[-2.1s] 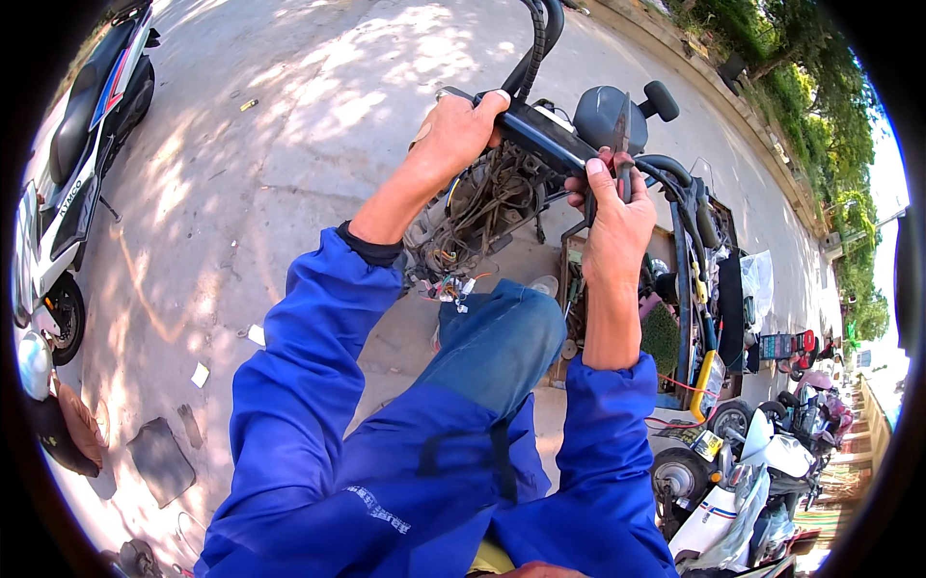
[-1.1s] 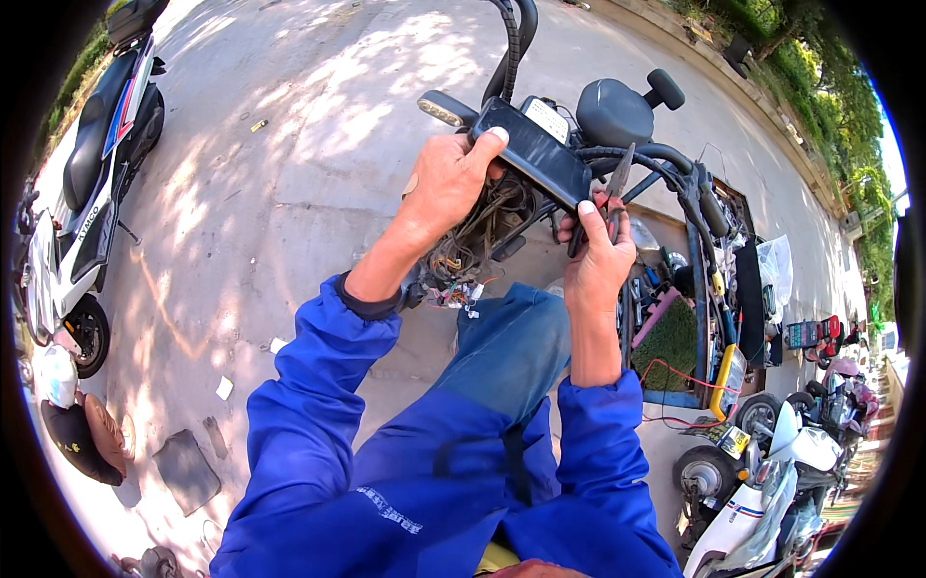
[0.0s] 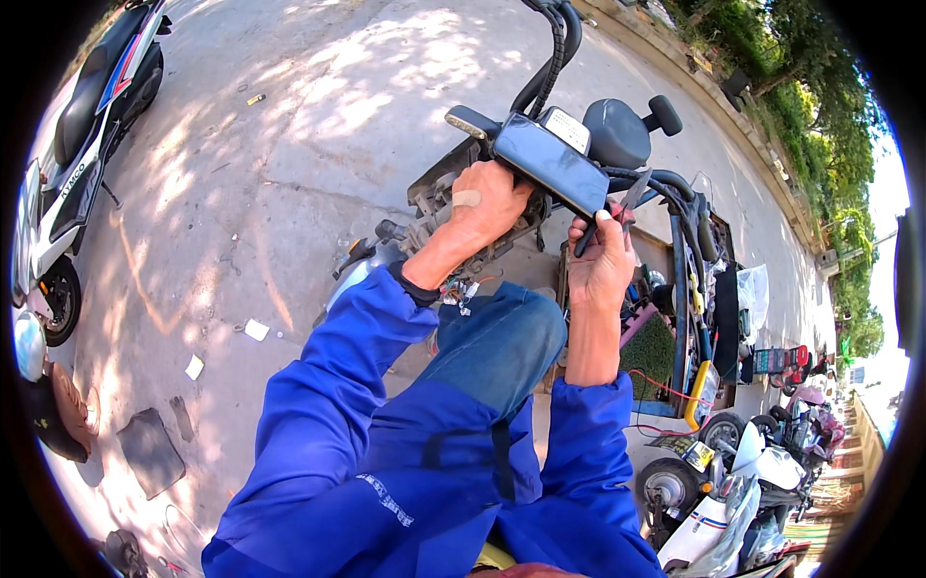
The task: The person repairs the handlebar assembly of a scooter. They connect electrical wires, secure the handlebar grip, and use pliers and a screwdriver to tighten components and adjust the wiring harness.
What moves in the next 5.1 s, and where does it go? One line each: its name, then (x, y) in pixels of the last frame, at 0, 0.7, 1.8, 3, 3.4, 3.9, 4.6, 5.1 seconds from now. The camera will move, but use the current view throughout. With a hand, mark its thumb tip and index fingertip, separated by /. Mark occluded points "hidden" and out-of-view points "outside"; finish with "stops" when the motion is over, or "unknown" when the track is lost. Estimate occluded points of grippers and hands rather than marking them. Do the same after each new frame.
needle-nose pliers: (622, 211) (611, 203) (631, 232) (432, 279) (482, 308) (511, 305) (542, 312) (558, 330)
black display unit with turn signals: (550, 163) (547, 149) (562, 172) (426, 184) (399, 201) (412, 208) (420, 218) (420, 218)
scooter wiring harness: (518, 220) (515, 205) (514, 224) (488, 197) (485, 202) (481, 198) (491, 201) (491, 201)
small metal screw: hidden hidden hidden hidden hidden hidden (469, 277) (459, 307)
left hand: (528, 177)/(512, 184) (527, 175)/(528, 181) (532, 180)/(538, 173) (431, 205)/(447, 188) (442, 205)/(451, 193) (448, 212)/(460, 197) (456, 258)/(480, 253) (463, 302)/(475, 292)
right hand: (601, 213)/(607, 204) (597, 194)/(603, 198) (602, 231)/(617, 222) (438, 284)/(460, 256) (470, 315)/(492, 289) (494, 309)/(505, 296) (529, 313)/(532, 301) (548, 329)/(548, 319)

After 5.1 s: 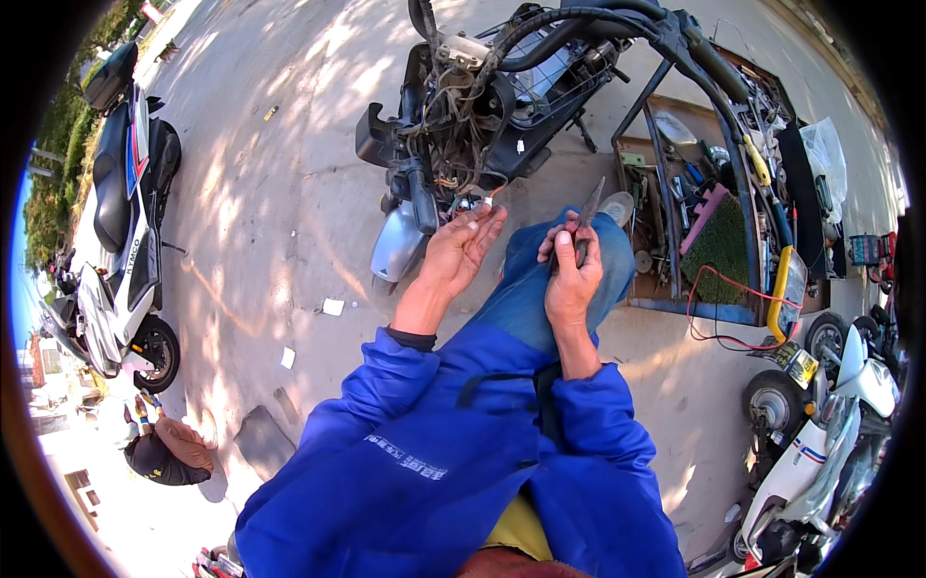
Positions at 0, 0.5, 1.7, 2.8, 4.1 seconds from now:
needle-nose pliers: (582, 231) (588, 232) (555, 221) (538, 212) (531, 212)
small metal screw: (475, 231) hidden (444, 184) (382, 185) (435, 66)
left hand: (476, 225)/(488, 210) (491, 239)/(503, 237) (435, 191)/(444, 173) (372, 191)/(379, 176) (432, 70)/(429, 69)
right hand: (566, 232)/(569, 221) (576, 233)/(577, 218) (539, 229)/(544, 219) (524, 218)/(527, 206) (514, 217)/(520, 211)

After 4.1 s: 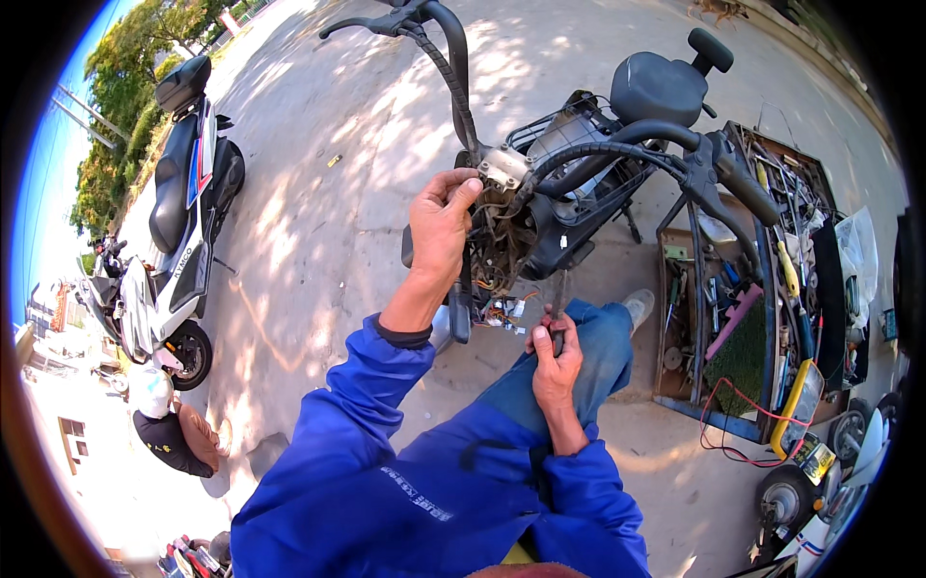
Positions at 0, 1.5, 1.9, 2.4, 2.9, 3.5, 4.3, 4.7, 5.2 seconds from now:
needle-nose pliers: (557, 322) (623, 353) (614, 348) (608, 346) (615, 341) stops
left hand: (476, 182)/(474, 179) (567, 295)/(572, 293) (556, 292)/(553, 293) (548, 265)/(550, 259) (533, 258)/(533, 252) (535, 231)/(529, 229) (541, 238)/(541, 229) stops
right hand: (540, 326)/(547, 319) (609, 358)/(614, 344) (601, 353)/(606, 335) (592, 354)/(599, 334) (604, 345)/(605, 329) stops

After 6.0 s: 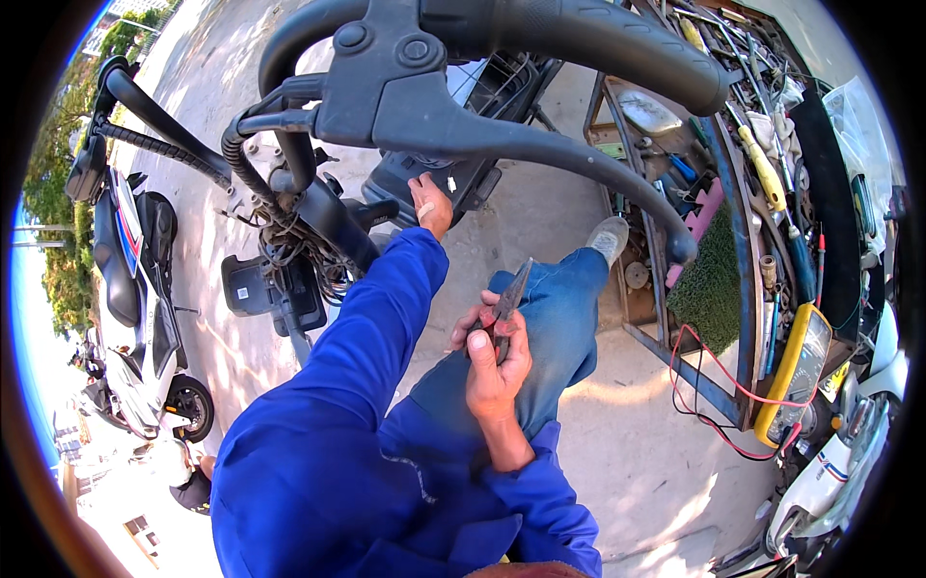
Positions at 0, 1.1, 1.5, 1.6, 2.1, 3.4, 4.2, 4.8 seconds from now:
needle-nose pliers: (499, 316) (867, 237) hidden hidden hidden hidden hidden hidden
black display unit with turn signals: (281, 292) (281, 292) (281, 292) (281, 292) (268, 289) (266, 303) (270, 316) (277, 318)
left hand: (440, 194)/(431, 174) (418, 356)/(426, 344) (372, 370)/(370, 347) (350, 368)/(340, 341) (281, 313)/(296, 273) (279, 332)/(277, 313) (261, 305)/(251, 282) (272, 286)/(276, 270)
right hand: (475, 334)/(485, 300) (853, 247)/(864, 250) (510, 353)/(520, 327) (387, 355)/(391, 328) (304, 336)/(324, 288) (300, 301)/(320, 257) (308, 298)/(310, 258) (306, 300)/(307, 266)

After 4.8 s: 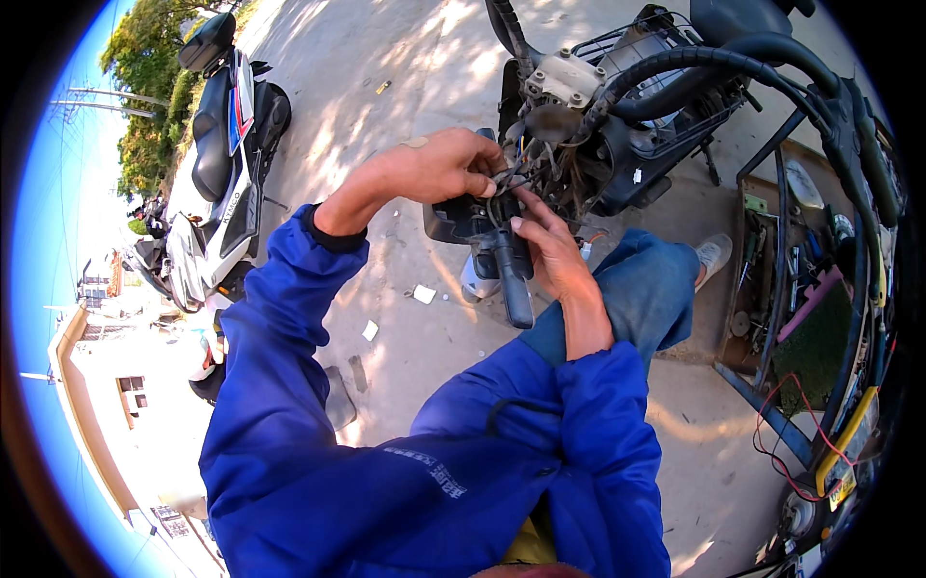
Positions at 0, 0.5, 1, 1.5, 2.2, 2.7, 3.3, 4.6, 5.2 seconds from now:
black display unit with turn signals: (483, 225) (479, 236) (482, 244) (491, 246) (540, 276) (536, 255) (539, 261) (530, 271) (521, 278)
scooter wiring harness: (535, 162) (526, 158) (536, 160) (541, 157) (573, 158) (581, 154) (578, 155) (569, 156) (576, 158)
left hand: (488, 191)/(493, 178) (476, 201)/(490, 188) (495, 206)/(505, 185) (509, 204)/(520, 191) (548, 206)/(570, 192) (569, 132)/(581, 141) (568, 126)/(586, 136) (570, 133)/(578, 146) (571, 131)/(579, 136)
right hand: (514, 221)/(510, 190) (514, 226)/(506, 194) (518, 236)/(507, 202) (526, 235)/(522, 203) (553, 250)/(521, 249) (566, 241)/(550, 231) (569, 236)/(566, 221) (572, 229)/(575, 208) (596, 222)/(613, 190)

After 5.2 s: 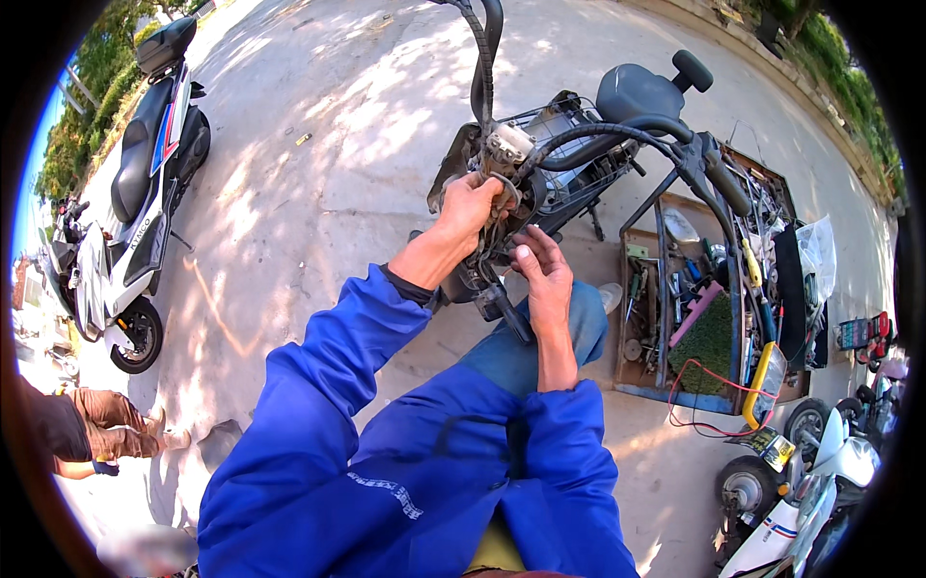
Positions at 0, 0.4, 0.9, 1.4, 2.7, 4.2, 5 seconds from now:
left hand: (500, 183)/(505, 187) (498, 195)/(501, 190) (505, 188)/(512, 196) (506, 182)/(508, 199) (490, 241)/(496, 233) (472, 241)/(483, 227) (474, 241)/(481, 215)
right hand: (519, 248)/(528, 228) (510, 215)/(540, 179) (516, 214)/(539, 174) (509, 206)/(536, 178) (540, 199)/(533, 196) (502, 300)/(511, 273) (495, 310)/(514, 267)

